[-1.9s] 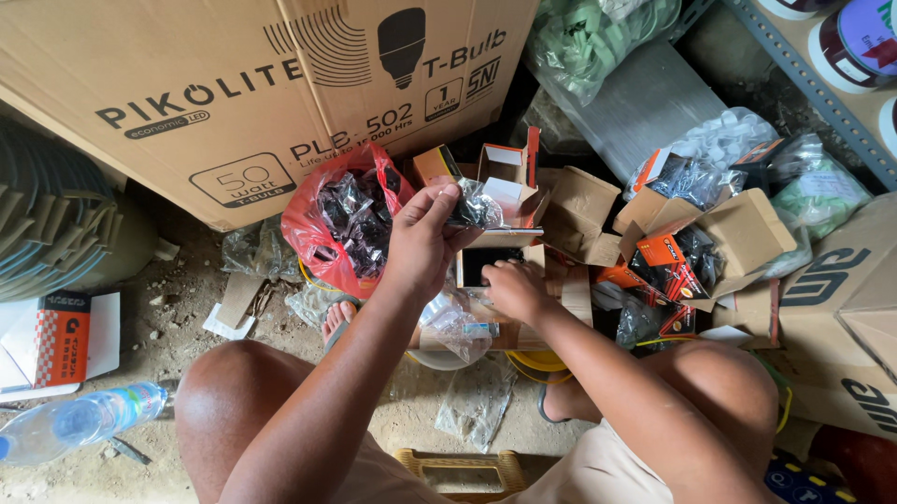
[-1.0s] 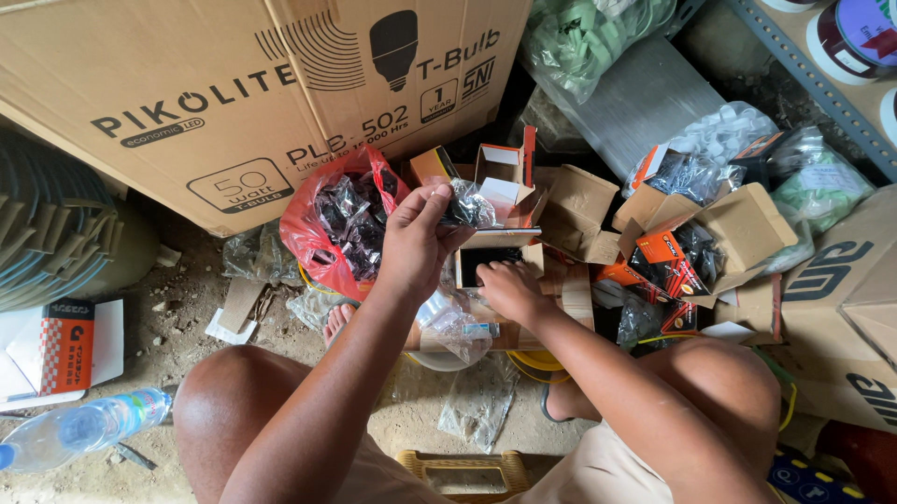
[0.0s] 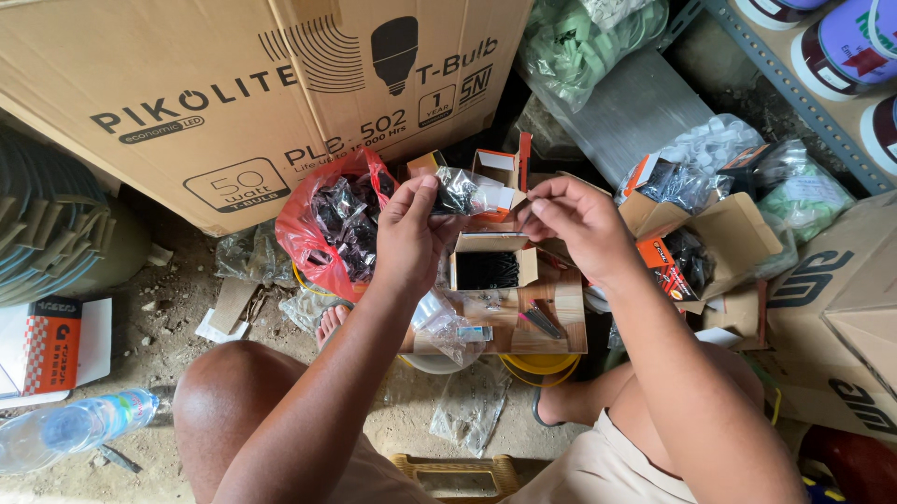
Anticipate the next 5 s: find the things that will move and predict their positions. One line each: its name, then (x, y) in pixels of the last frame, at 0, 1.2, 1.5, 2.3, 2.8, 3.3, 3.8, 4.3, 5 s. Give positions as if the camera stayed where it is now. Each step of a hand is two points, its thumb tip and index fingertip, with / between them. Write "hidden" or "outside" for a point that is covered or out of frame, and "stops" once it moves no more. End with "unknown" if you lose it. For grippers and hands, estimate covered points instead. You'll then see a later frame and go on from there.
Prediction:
small clear plastic bag of black screws: (469, 193) (492, 196) (493, 199) (498, 208) (470, 195) (461, 198) (461, 198) (458, 194) (467, 194)
left hand: (430, 181)/(439, 182) (463, 184)/(473, 179) (465, 181)/(478, 179) (471, 191)/(484, 191) (438, 180)/(449, 184) (436, 179)/(443, 186) (438, 182)/(447, 188) (431, 180)/(441, 186) (435, 175)/(445, 178)
right hand: (532, 206)/(527, 195) (527, 200)/(528, 189) (521, 204)/(517, 196) (528, 199)/(533, 201) (509, 227)/(505, 225) (469, 284)/(475, 277) (473, 280)/(476, 283) (467, 262)/(467, 265) (540, 211)/(526, 198)

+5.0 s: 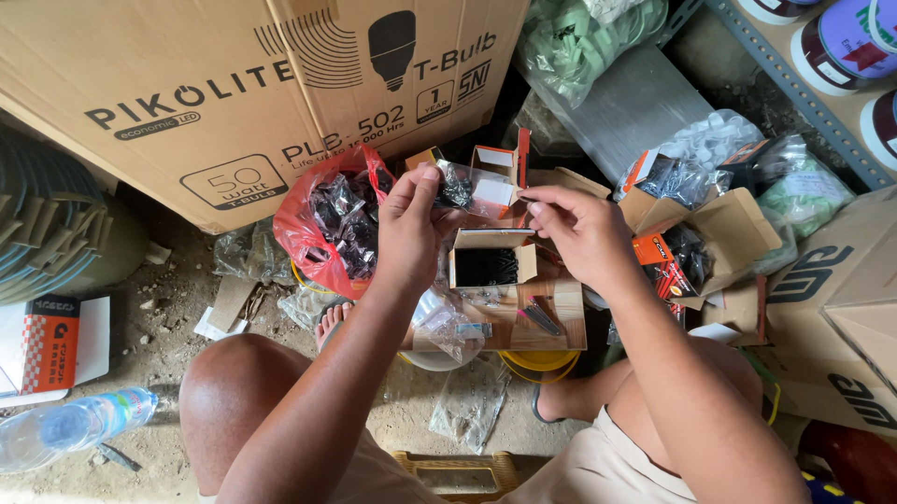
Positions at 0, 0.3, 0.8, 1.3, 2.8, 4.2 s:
small clear plastic bag of black screws: (464, 189) (461, 186) (488, 203) (496, 210) (480, 204) (475, 194)
left hand: (431, 170)/(442, 173) (427, 174)/(439, 178) (455, 185)/(471, 187) (474, 192)/(488, 197) (443, 180)/(471, 179) (446, 184)/(455, 175)
right hand: (537, 205)/(523, 192) (539, 212)/(537, 204) (520, 215)/(516, 203) (516, 209)/(529, 195) (476, 260)/(476, 263) (529, 208)/(526, 199)

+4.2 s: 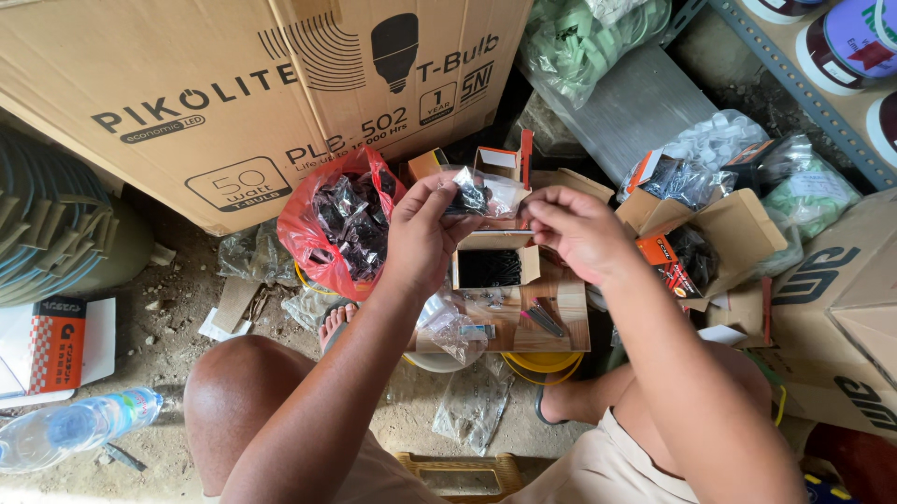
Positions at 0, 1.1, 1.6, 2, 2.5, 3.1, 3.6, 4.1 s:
small clear plastic bag of black screws: (479, 196) (503, 203) (508, 206) (502, 203) (511, 210) (522, 209) (514, 214) (509, 216)
left hand: (450, 186)/(459, 177) (476, 193)/(489, 183) (485, 199)/(496, 187) (479, 195)/(487, 183) (486, 195)/(492, 189) (504, 213)/(488, 198) (526, 235)/(521, 218) (535, 233)/(523, 211)
right hand: (533, 210)/(530, 202) (535, 191)/(547, 187) (533, 188)/(545, 195) (535, 193)/(523, 200) (542, 196)/(540, 191) (537, 202)/(532, 191) (519, 232)/(522, 201) (529, 203)/(526, 200)

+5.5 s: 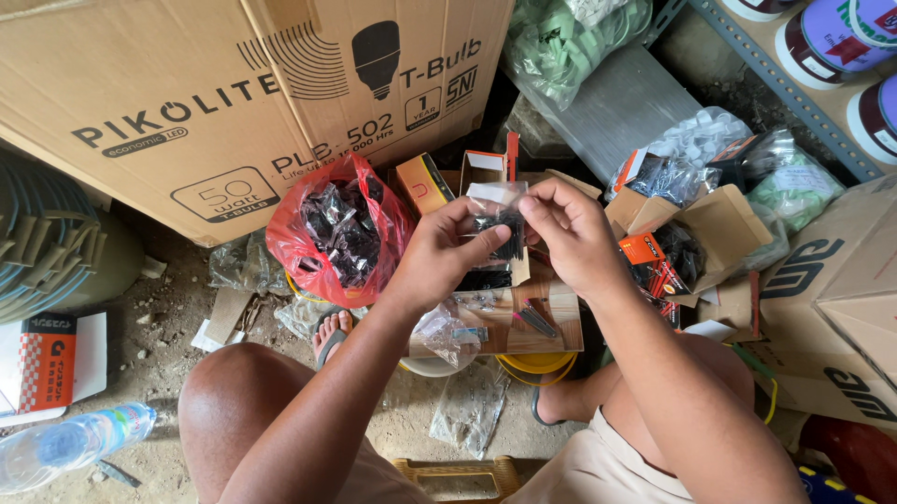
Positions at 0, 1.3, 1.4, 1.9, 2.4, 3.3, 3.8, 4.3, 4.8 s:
small clear plastic bag of black screws: (498, 228) (496, 244) (497, 244) (497, 248) (492, 247) (499, 254) stops
left hand: (513, 229)/(511, 212) (474, 211)/(480, 202) (477, 211)/(483, 202) (483, 214)/(486, 208) (484, 220)/(483, 208) (487, 225)/(490, 221) (486, 228)/(493, 219) (480, 224)/(490, 212) (491, 228)/(494, 217)
right hand: (522, 203)/(517, 208) (515, 210)/(509, 205) (522, 209)/(516, 205) (527, 214)/(510, 222) (515, 216)/(503, 205) (521, 226)/(513, 224) stops

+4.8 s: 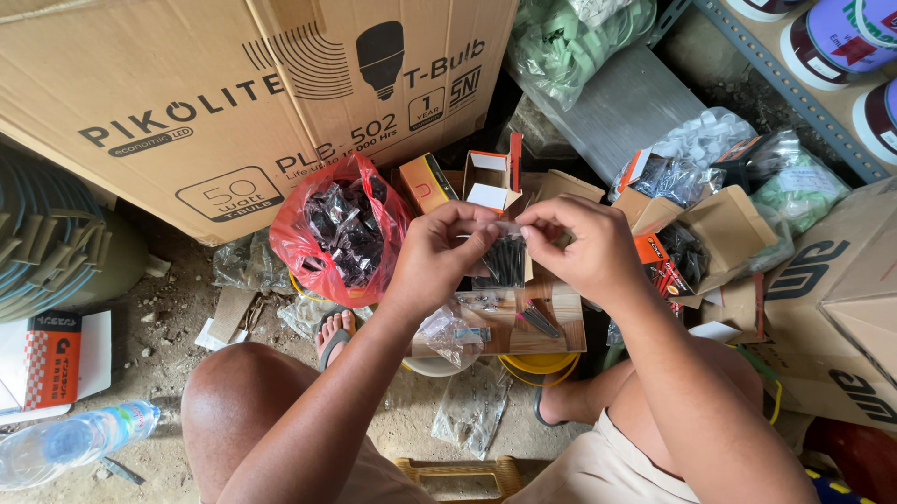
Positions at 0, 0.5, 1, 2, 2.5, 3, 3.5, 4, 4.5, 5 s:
small clear plastic bag of black screws: (505, 255) (503, 257) (500, 255) (495, 255) (495, 256) (486, 252) (489, 251) (486, 261) (502, 268) (503, 272)
small pink and metal stapler: (538, 322) (538, 322) (538, 322) (538, 322) (538, 322) (538, 322) (526, 319) (514, 293) (558, 270) (535, 273)
left hand: (495, 229)/(497, 217) (492, 227)/(499, 221) (477, 223)/(488, 218) (489, 223)/(494, 215) (491, 230)/(493, 226) (479, 228)/(481, 225) (482, 226)/(483, 223) (483, 234)/(484, 231) (501, 250)/(508, 244) (505, 254)/(510, 253)
right hand: (527, 227)/(521, 222) (527, 231)/(520, 226) (526, 227)/(509, 227) (524, 233)/(521, 235) (525, 237)/(518, 235) (533, 276)/(542, 276) (526, 325)/(537, 301) (519, 297)/(512, 283) (539, 279)/(534, 247) (518, 286)/(523, 253)

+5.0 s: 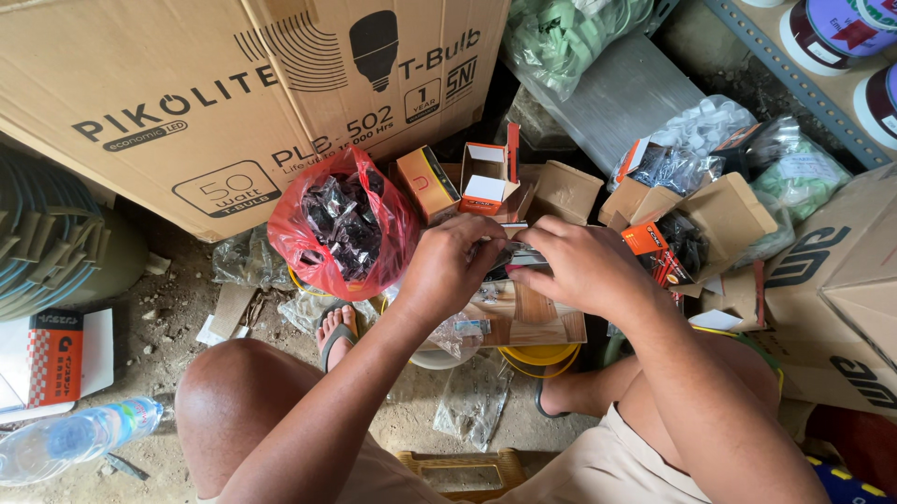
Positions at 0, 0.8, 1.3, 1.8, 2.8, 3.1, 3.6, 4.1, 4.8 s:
small clear plastic bag of black screws: (499, 260) (493, 254) (499, 261) (499, 253) (501, 261) (498, 262) (494, 251) (499, 254) (510, 244)
small pink and metal stapler: (527, 256) (527, 248) (532, 232) (533, 222) (530, 255) (526, 255) (541, 219) (541, 222) (564, 206)
left hand: (501, 242)/(506, 241) (494, 235)/(500, 229) (503, 244)/(505, 235) (504, 226)/(503, 221) (509, 241)/(515, 239) (510, 239)/(513, 238) (494, 220)/(495, 221) (519, 252)/(510, 226) (518, 258)/(510, 224)
right hand: (514, 274)/(519, 242) (516, 258)/(520, 237) (517, 253)/(550, 258) (515, 237)/(546, 249) (512, 264)/(517, 242) (513, 262)/(519, 245) (515, 230)/(515, 234) (527, 239)/(553, 248) (541, 220)/(563, 236)

